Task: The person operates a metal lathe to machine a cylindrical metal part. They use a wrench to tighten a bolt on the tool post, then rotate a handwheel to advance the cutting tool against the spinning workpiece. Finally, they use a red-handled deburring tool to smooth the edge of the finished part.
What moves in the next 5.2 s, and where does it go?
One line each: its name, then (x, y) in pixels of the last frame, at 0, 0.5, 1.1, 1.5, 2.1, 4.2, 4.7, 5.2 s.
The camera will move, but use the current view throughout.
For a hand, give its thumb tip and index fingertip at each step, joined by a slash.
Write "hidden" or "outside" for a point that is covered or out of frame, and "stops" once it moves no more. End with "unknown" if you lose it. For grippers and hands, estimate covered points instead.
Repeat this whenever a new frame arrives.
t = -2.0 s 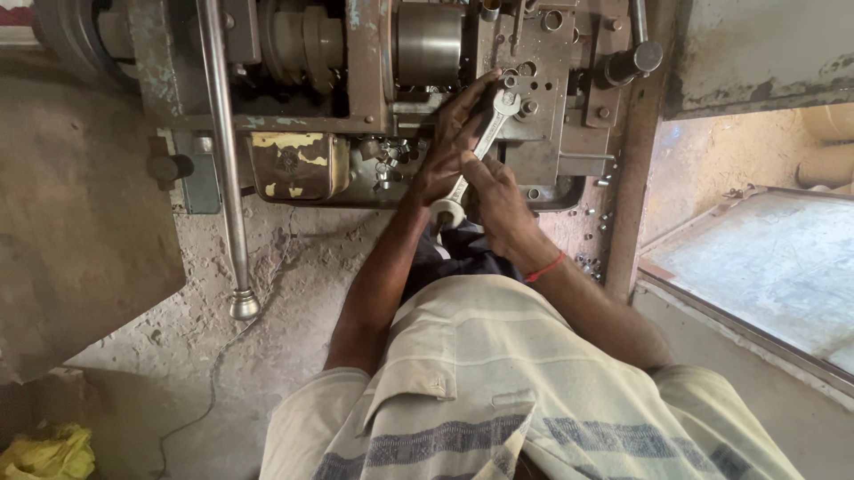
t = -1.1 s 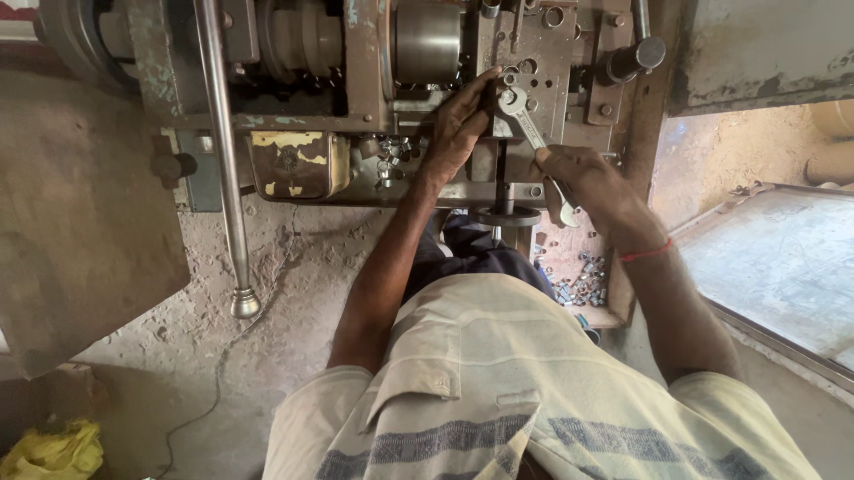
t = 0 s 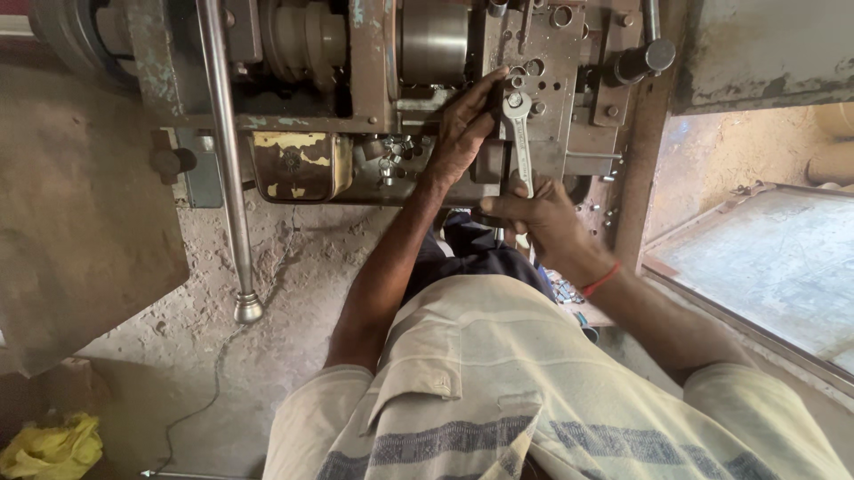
steel open-ended wrench: (524, 167) (496, 161) (486, 158) (647, 209) hidden hidden hidden (516, 188)
long steel lever with knob and red thread: (226, 141) (226, 141) (226, 141) (226, 141) (226, 141) (231, 109) (235, 85) (219, 94)
steel carriage lever with round hub: (653, 16) (653, 16) (653, 16) (653, 16) (653, 16) (708, 57) (710, 121) (656, 159)
left hand: (500, 110)/(500, 70) (500, 112)/(505, 74) (501, 113)/(505, 74) (501, 109)/(499, 69) (447, 244)/(442, 228) (313, 261)/(304, 259) (303, 217)/(269, 205) (270, 228)/(240, 202)
right hand: (487, 202)/(517, 207) (456, 189)/(474, 194) (435, 167)/(456, 182) (621, 210)/(605, 215) (536, 192)/(528, 190) (725, 49)/(740, 60) (756, 154)/(767, 168) (663, 231)/(663, 232)

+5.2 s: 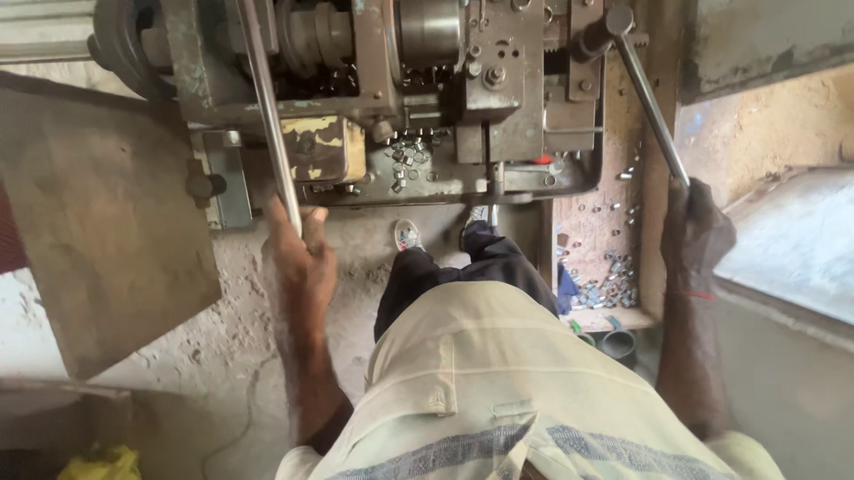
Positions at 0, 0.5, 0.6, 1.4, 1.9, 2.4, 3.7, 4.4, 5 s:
long steel lever with knob and red thread: (267, 107) (249, 111) (253, 107) (239, 95) (197, 119) (181, 123) (175, 137) stops
steel carriage lever with round hub: (657, 117) (637, 141) (636, 135) (666, 109) stops
black lathe handwheel: (496, 197) (496, 197) (496, 197) (508, 199) (518, 210) (525, 207) (524, 218) (526, 199) (523, 217)
left hand: (314, 214)/(287, 195) (281, 225)/(247, 191) (285, 222)/(249, 187) (161, 256)/(205, 237) (79, 286)/(82, 277) (45, 255)/(29, 246) (40, 271)/(59, 261) (34, 265)/(52, 261) (29, 260)/(59, 268)
right hand: (680, 186)/(681, 190) (647, 190)/(654, 194) (647, 188)/(654, 189) (510, 233)/(507, 229) (490, 211)/(489, 207) (492, 236)/(484, 239) (542, 230)/(542, 226) (533, 223)/(532, 221) (523, 225)/(519, 217)

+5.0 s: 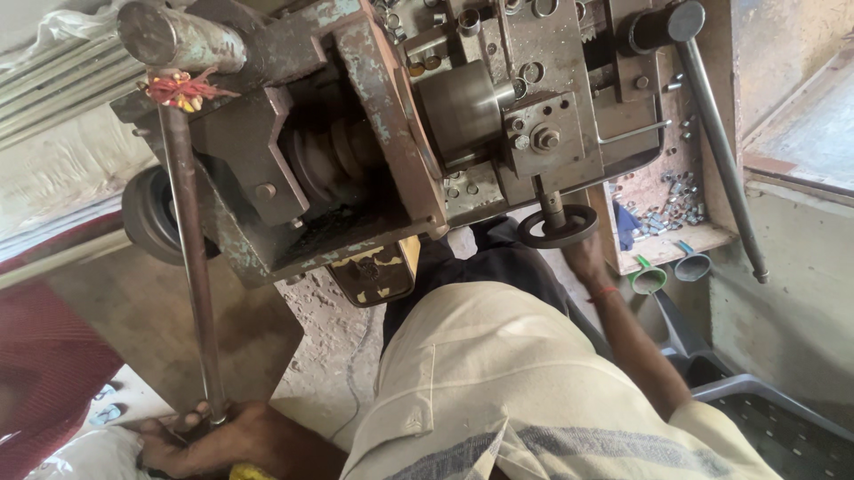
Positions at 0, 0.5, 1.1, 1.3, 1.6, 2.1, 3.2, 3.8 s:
left hand: (139, 440)/(161, 426) (148, 436)/(169, 421) (147, 441)/(151, 416) (146, 441)/(153, 417) (149, 437)/(170, 424) (152, 436)/(173, 429) (137, 439)/(150, 427) (179, 448)/(175, 425)
right hand: (559, 228)/(554, 217) (533, 257)/(529, 260) (584, 233)/(551, 247) (587, 233)/(554, 247) (598, 229)/(567, 238) (609, 219)/(580, 231) (562, 227)/(559, 225) (572, 228)/(579, 210)

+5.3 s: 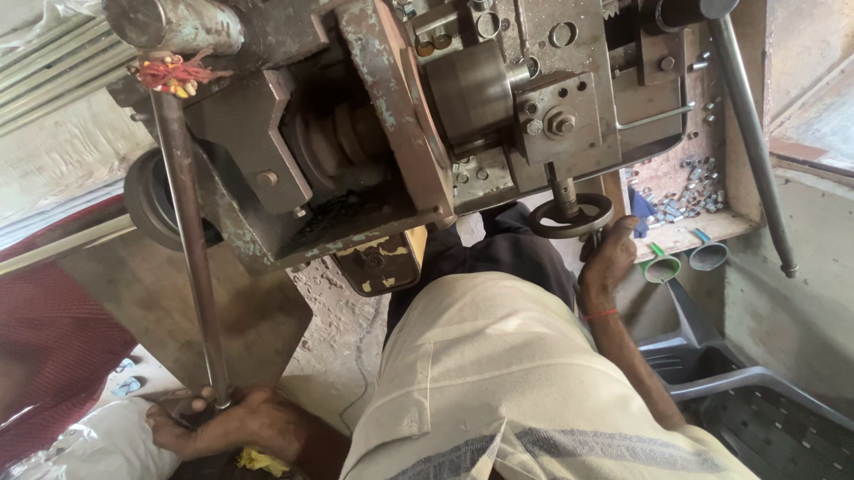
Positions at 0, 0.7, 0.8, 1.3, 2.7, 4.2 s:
right hand: (638, 222)/(588, 235) (585, 221)/(580, 216) (583, 242)/(574, 236) (567, 216)/(561, 212) (624, 210)/(587, 234) (558, 238)/(548, 228)

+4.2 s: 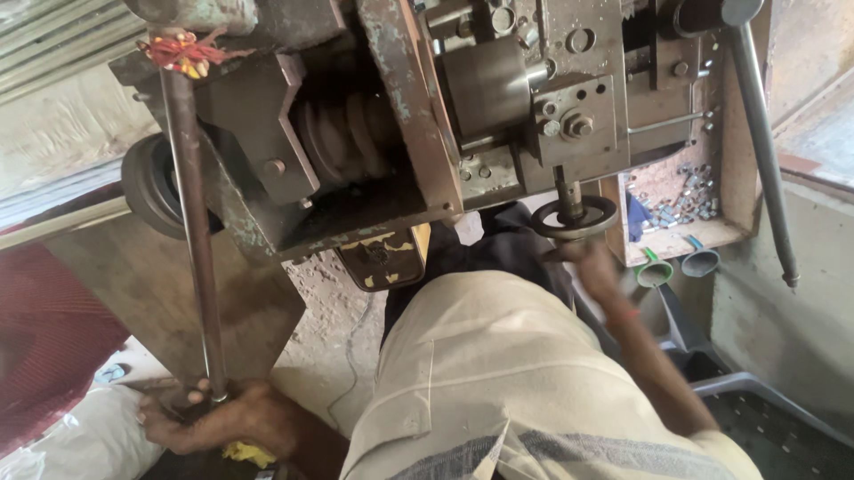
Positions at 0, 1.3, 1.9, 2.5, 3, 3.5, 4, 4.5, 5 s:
left hand: (151, 419)/(149, 398) (145, 421)/(175, 417) (150, 433)/(155, 404) (146, 427)/(171, 419) (143, 429)/(177, 422) (145, 425)/(176, 420) (144, 420)/(164, 411) (165, 428)/(162, 404) (144, 426)/(162, 415)
right hand: (565, 241)/(556, 230) (610, 226)/(585, 247) (539, 254)/(540, 251) (583, 242)/(581, 224) (598, 222)/(569, 248) (633, 221)/(596, 248) (536, 231)/(542, 218) (557, 229)/(555, 218) (591, 234)/(589, 221)

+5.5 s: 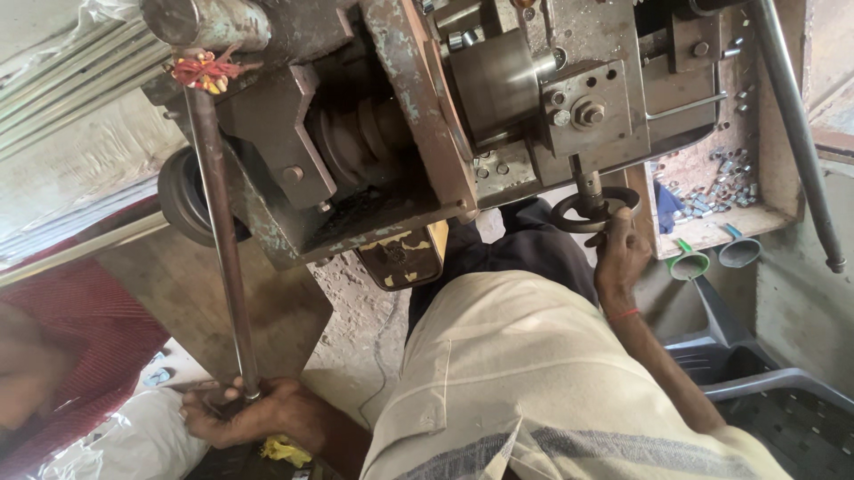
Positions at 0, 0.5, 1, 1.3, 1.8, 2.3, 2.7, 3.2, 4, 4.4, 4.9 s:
right hand: (627, 209)/(595, 234) (661, 204)/(626, 237) (611, 219)/(608, 215) (573, 219)/(574, 205) (612, 233)/(605, 236) (615, 212)/(592, 240) (649, 209)/(609, 234) (655, 200)/(626, 239) (586, 222)/(583, 213) (594, 242)/(591, 226) (609, 213)/(588, 238)

